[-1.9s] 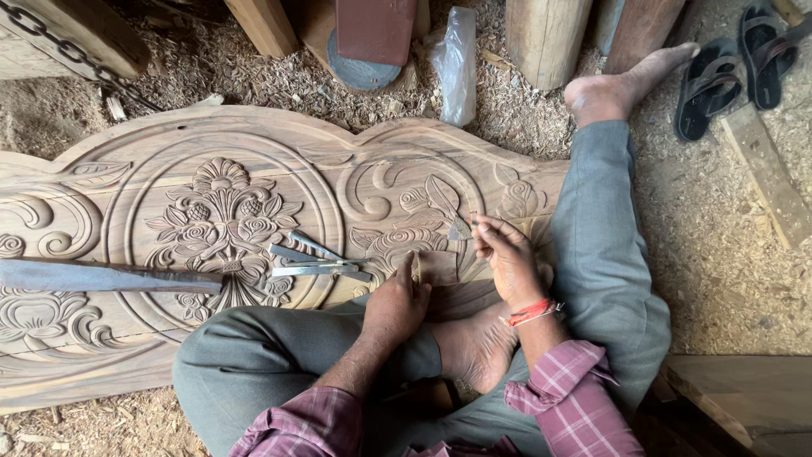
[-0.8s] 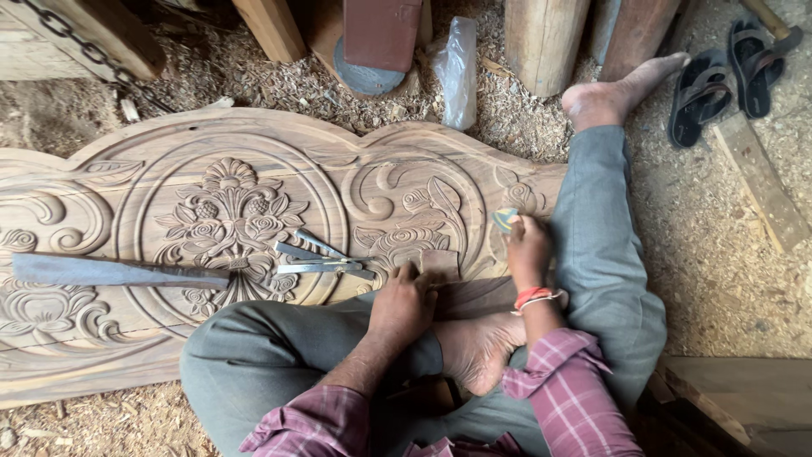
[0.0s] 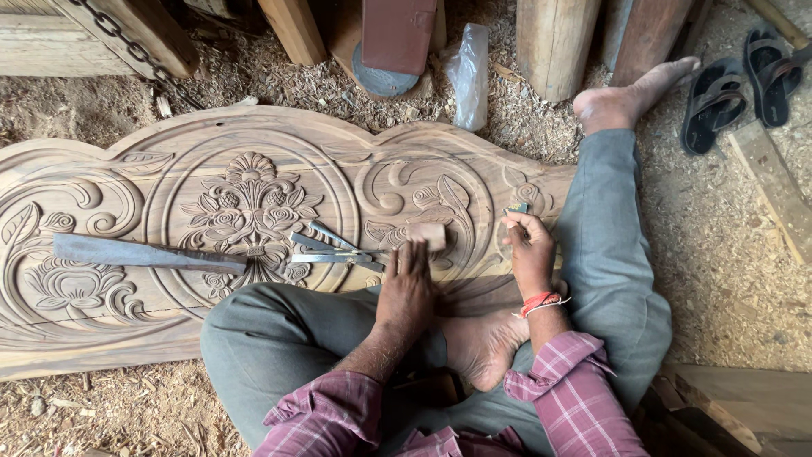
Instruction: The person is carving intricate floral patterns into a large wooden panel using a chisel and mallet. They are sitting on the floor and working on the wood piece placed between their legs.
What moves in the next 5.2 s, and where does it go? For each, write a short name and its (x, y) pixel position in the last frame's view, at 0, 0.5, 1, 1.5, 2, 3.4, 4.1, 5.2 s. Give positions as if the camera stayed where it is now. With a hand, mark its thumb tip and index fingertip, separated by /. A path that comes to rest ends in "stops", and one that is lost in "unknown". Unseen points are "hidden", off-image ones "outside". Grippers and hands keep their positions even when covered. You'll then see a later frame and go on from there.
short pencil: (523, 212) (515, 211) (491, 225) (433, 193) (429, 189) (422, 193) (424, 199) (421, 192)
brown square of sandpaper: (426, 236) (400, 228) (402, 229) (406, 250) stops
left hand: (440, 287)/(426, 244) (434, 282)/(430, 264) (418, 284)/(413, 273) (442, 307)/(429, 262) (447, 325)/(427, 278) (444, 310)/(425, 273) (444, 317)/(426, 278) (441, 321)/(423, 278)
right hand: (508, 218)/(508, 210) (514, 222)/(514, 202) (495, 232)/(492, 220) (428, 200)/(427, 189) (427, 191)/(428, 182) (422, 196)/(419, 187) (421, 203)/(419, 196) (418, 193)/(422, 185)

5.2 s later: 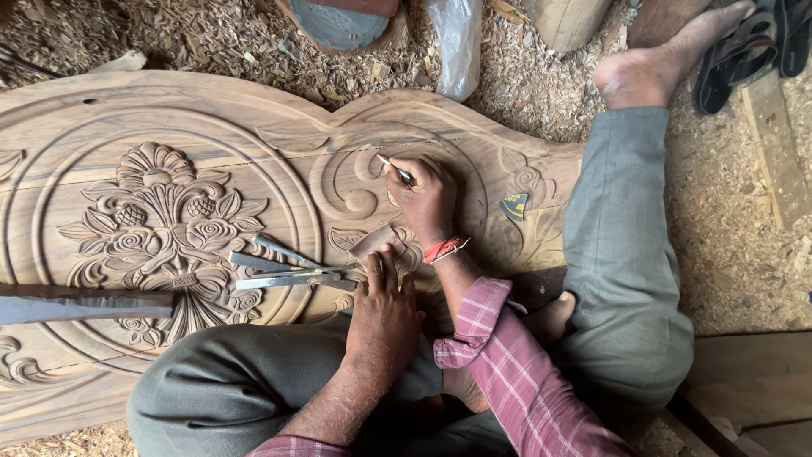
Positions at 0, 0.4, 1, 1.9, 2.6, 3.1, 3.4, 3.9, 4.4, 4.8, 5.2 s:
short pencil: (395, 168) (404, 164) (409, 164) (437, 153) (440, 161) (442, 162) (450, 165) (464, 172) (480, 177) (491, 181) (516, 156)
left hand: (422, 316)/(400, 268) (420, 318)/(399, 268) (418, 318)/(397, 272) (434, 301)/(415, 262) (429, 315)/(411, 270) (427, 315)/(413, 268) (427, 316)/(411, 269) (426, 315)/(412, 266) (428, 311)/(412, 267) stops
right hand: (390, 169)/(395, 161) (398, 161)/(404, 155) (404, 161)/(411, 156) (432, 153)/(439, 150) (435, 157)/(441, 155) (437, 159)/(444, 155) (443, 160)/(451, 160) (458, 166)/(466, 167) (473, 176)/(480, 172) (485, 179)/(490, 174) (517, 159)/(511, 150)

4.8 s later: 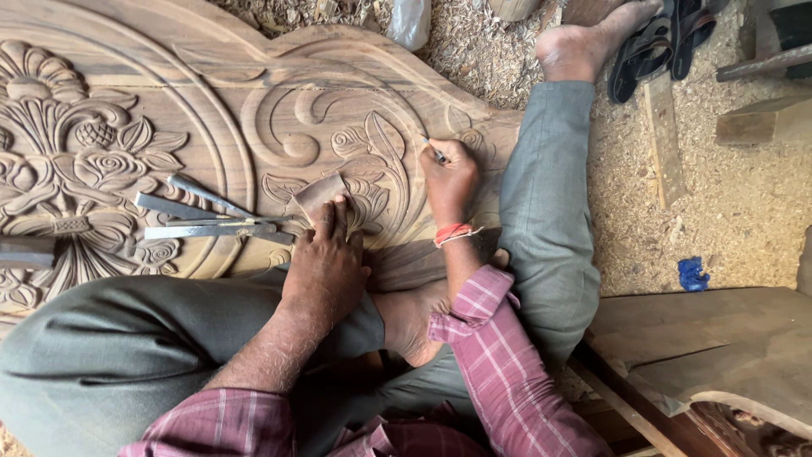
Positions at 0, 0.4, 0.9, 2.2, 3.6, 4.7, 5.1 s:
short pencil: (433, 149) (457, 125) (434, 129) (443, 120) (433, 127) (446, 148) (446, 154)
brown square of sandpaper: (321, 197) (321, 194) (319, 193) (335, 173) (322, 192) stops
left hand: (367, 274)/(350, 229) (366, 272)/(348, 233) (363, 271)/(348, 229) (372, 241)/(364, 217) (364, 269)/(347, 228) (366, 265)/(348, 230) (368, 262)/(351, 220)
right hand: (427, 146)/(432, 141) (458, 128)/(453, 119) (430, 135)/(430, 120) (431, 115)/(433, 113) (427, 132)/(427, 121) (436, 148)/(437, 141) (439, 155)/(438, 149)

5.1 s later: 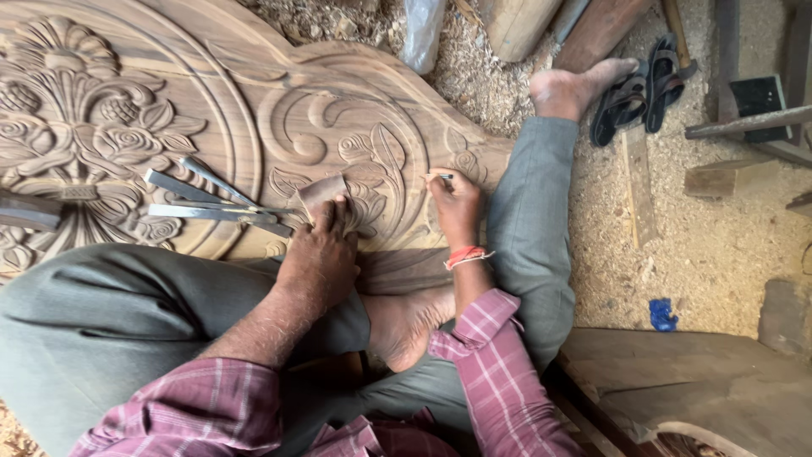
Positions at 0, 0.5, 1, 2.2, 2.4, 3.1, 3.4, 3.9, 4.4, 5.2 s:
short pencil: (439, 176) (368, 119) (356, 118) (349, 120) (348, 124) (353, 115) (353, 121) (349, 119) (380, 103) (380, 99)
left hand: (357, 270)/(344, 228) (362, 276)/(351, 236) (362, 271)/(351, 240) (362, 278)/(348, 243) (363, 277)/(348, 242) (362, 281)/(350, 239) (361, 281)/(348, 241) (359, 287)/(346, 245) (360, 284)/(349, 242) (360, 284)/(356, 241)
right hand: (433, 177)/(432, 171) (362, 123)/(361, 111) (347, 121)/(346, 111) (340, 125)/(339, 117) (339, 127)/(338, 119) (348, 120)/(347, 107) (347, 125)/(347, 112) (346, 125)/(345, 108) (377, 109)/(375, 98) (373, 104)/(373, 99)

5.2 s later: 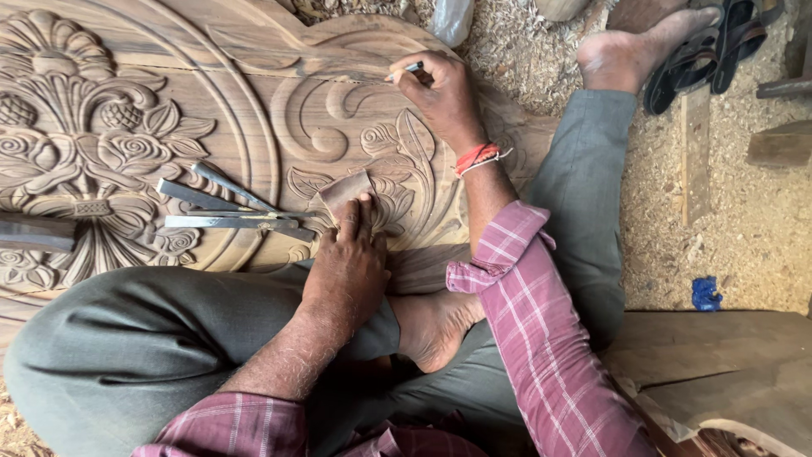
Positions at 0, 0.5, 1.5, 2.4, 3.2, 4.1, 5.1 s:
short pencil: (405, 71) (442, 79) (448, 88) (383, 62) (453, 93) (374, 73) (361, 76)
right hand: (397, 77)/(397, 72) (431, 87)/(431, 79) (440, 94)/(439, 87) (382, 66)/(379, 60) (445, 94)/(444, 88) (368, 75)/(370, 70) (354, 78)/(358, 76)

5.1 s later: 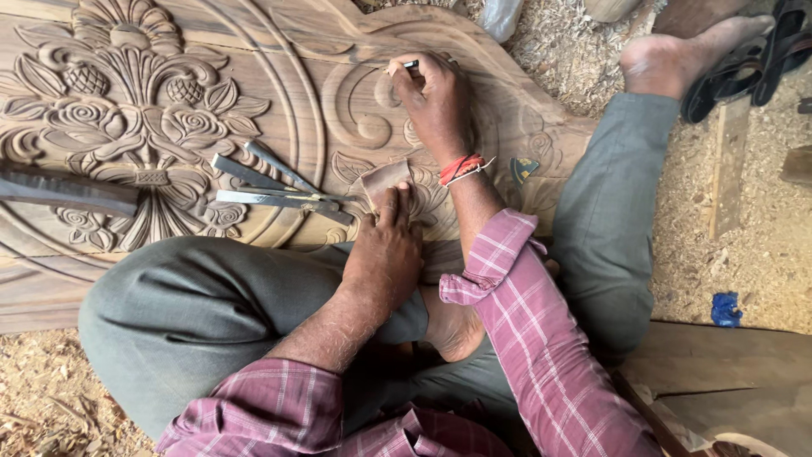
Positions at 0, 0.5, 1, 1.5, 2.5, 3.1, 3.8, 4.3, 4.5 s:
short pencil: (402, 66) (400, 76) (399, 88) (404, 103) (397, 85) (393, 105) (415, 105) (417, 100) (420, 97)
right hand: (396, 68)/(399, 66) (390, 77)/(393, 71) (389, 89)/(390, 80) (395, 105)/(395, 95) (390, 88)/(391, 81) (385, 107)/(386, 99) (406, 104)/(410, 97) (410, 100)/(413, 91) (412, 96)/(415, 88)

